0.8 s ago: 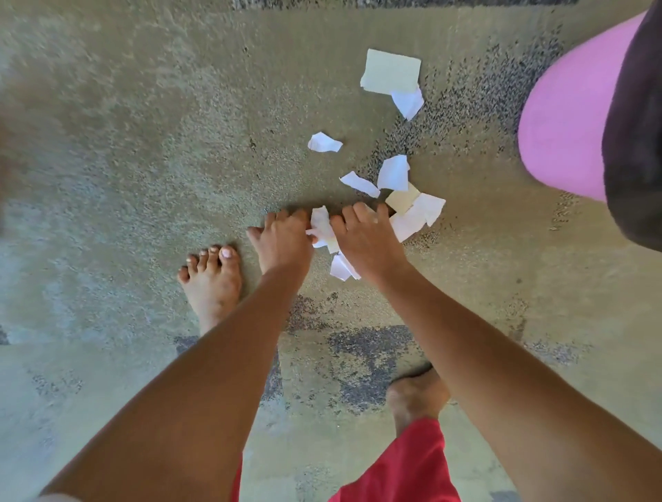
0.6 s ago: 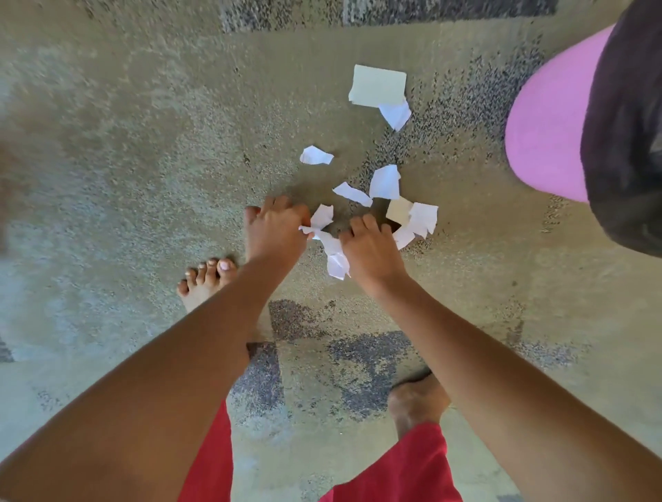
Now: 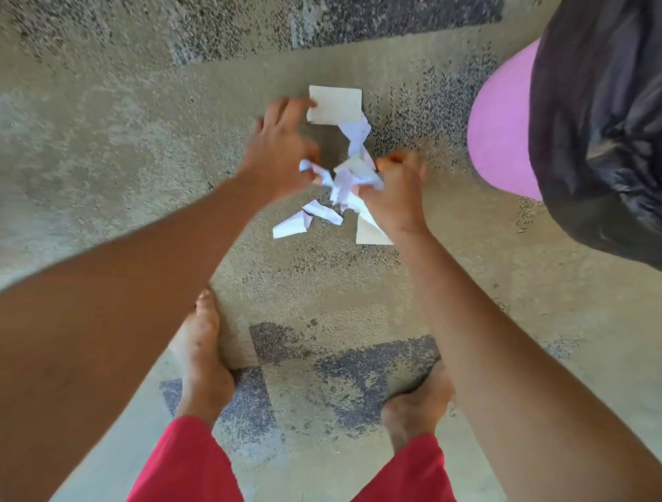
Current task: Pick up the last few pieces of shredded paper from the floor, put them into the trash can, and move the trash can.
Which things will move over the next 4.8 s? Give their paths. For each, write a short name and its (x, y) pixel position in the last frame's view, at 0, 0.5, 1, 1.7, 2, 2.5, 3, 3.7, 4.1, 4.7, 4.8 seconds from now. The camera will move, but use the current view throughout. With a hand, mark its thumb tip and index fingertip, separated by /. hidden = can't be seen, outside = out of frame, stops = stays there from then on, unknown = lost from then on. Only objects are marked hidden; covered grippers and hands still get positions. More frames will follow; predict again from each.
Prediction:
small bunch of paper scraps: (314, 171) (346, 123) (307, 182) (315, 211) (319, 215) (620, 62) outside hidden hidden hidden hidden
large bunch of paper scraps: (354, 181) (383, 209) (351, 225) (339, 208) (348, 217) (569, 122) outside outside outside hidden hidden
left hand: (315, 176)/(308, 151) (326, 134)/(324, 82) (298, 189)/(304, 165) (301, 202)/(306, 192) (299, 203)/(306, 200) (577, 27)/outside outside outside (331, 182)/(334, 143) (302, 229)/(311, 201) (304, 225)/(311, 201)
right hand: (359, 185)/(369, 171) (386, 206)/(397, 196) (369, 226)/(370, 207) (363, 207)/(358, 191) (376, 224)/(375, 203) outside outside outside (412, 226)/(431, 178) (371, 243)/(399, 195) (371, 241)/(391, 196)

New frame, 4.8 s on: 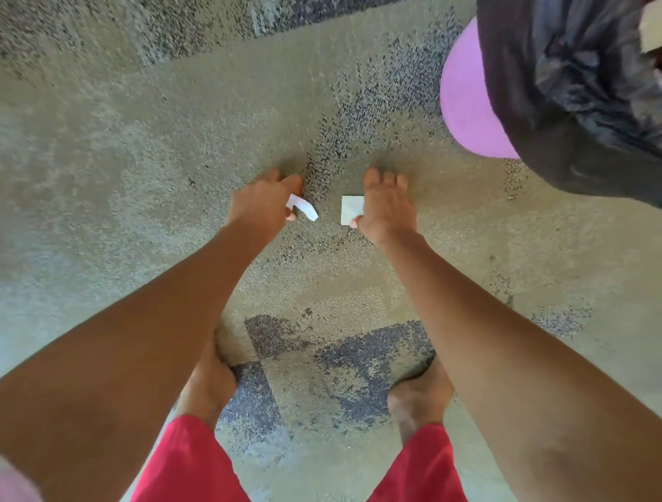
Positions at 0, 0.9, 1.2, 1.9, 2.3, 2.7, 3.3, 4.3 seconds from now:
pink trash can with black liner: (567, 93) (567, 93) (567, 93) (567, 93) (567, 93) (576, 50) (482, 93) outside
narrow white paper scraps: (302, 207) (299, 220) (371, 221) (631, 64) hidden hidden hidden hidden
beige paper piece with white scrap: (353, 209) (408, 242) (435, 234) outside outside hidden hidden hidden
left hand: (287, 211)/(291, 187) (311, 216)/(303, 210) (393, 210)/(384, 208) outside outside outside outside unknown
right hand: (357, 222)/(372, 174) (400, 239)/(409, 230) (441, 222)/(440, 215) outside outside outside outside unknown

